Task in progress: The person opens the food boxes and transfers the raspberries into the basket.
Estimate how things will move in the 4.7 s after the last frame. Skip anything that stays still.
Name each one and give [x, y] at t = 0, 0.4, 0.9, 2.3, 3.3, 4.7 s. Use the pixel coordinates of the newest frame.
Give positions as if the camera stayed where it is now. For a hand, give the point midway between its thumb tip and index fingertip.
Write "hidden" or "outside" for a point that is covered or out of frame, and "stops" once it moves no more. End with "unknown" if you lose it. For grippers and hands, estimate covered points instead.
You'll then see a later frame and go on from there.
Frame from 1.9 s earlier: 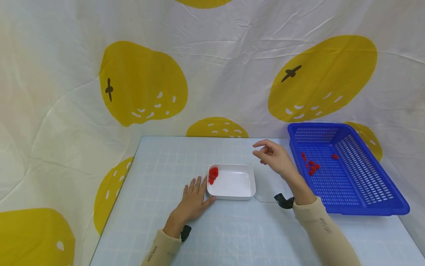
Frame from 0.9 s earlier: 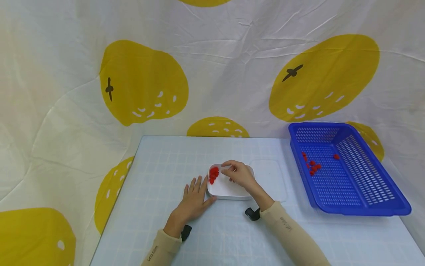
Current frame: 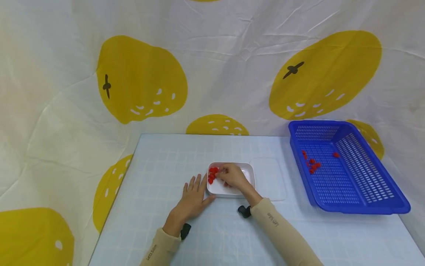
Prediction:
red raspberry: [216, 172] [216, 172] [217, 172] [237, 161] [263, 153] [320, 145]
right hand: [216, 175] [217, 176] [218, 174] [238, 162] [265, 154] [324, 146]

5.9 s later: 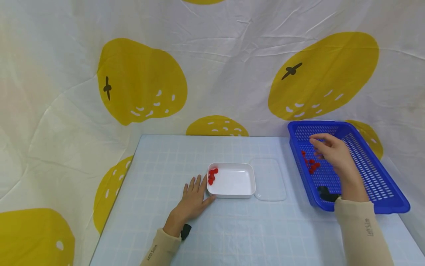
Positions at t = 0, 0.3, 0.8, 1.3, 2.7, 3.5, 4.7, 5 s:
pair of red raspberries: [212, 177] [212, 177] [212, 177] [212, 177] [212, 177] [214, 177] [219, 174] [222, 170]
right hand: [312, 140] [292, 140] [253, 148] [227, 160] [211, 177] [213, 179] [220, 175] [223, 173]

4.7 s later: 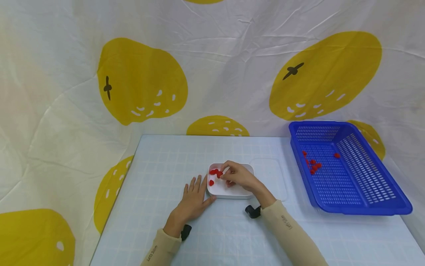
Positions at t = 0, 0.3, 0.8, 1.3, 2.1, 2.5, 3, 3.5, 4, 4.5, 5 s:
pair of red raspberries: [219, 174] [223, 171] [232, 167] [245, 162] [273, 151] [292, 142] [313, 140] [315, 146] hidden hidden hidden
right hand: [220, 176] [224, 173] [233, 169] [247, 164] [276, 153] [295, 145] [317, 141] [318, 147] [318, 145] [299, 139] [264, 147]

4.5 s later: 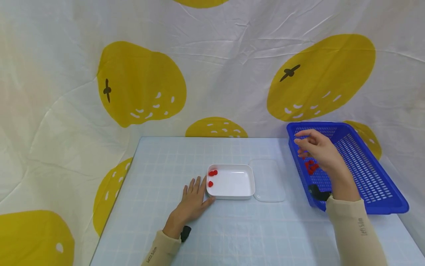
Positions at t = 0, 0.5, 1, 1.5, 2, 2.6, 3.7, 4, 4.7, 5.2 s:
red raspberry: [211, 184] [211, 184] [211, 184] [211, 184] [211, 184] [211, 184] [211, 181] [212, 180] [220, 173] [229, 169]
right hand: [297, 139] [262, 148] [232, 160] [218, 170] [211, 178] [210, 184] [211, 183] [212, 182] [220, 174] [229, 170]

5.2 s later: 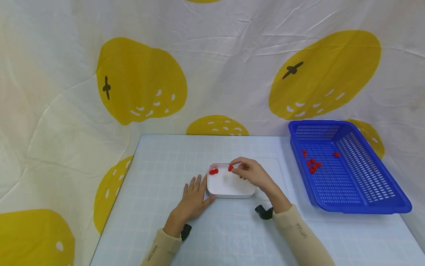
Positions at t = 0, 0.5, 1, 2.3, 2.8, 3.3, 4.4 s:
red raspberry: [230, 168] [242, 166] [257, 159] [313, 146] [321, 146] hidden hidden
right hand: [230, 169] [242, 166] [258, 160] [317, 147] [323, 148] [322, 146] [269, 144]

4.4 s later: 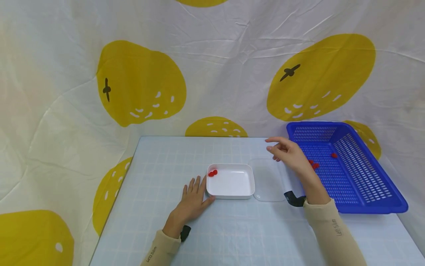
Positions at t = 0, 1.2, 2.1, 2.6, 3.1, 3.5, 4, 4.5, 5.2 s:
red raspberry: [211, 174] [211, 174] [211, 174] [212, 176] [211, 177] [212, 176] [215, 173] [223, 169] [238, 164]
right hand: [268, 145] [214, 169] [210, 175] [212, 177] [212, 178] [212, 178] [215, 175] [223, 171] [238, 166]

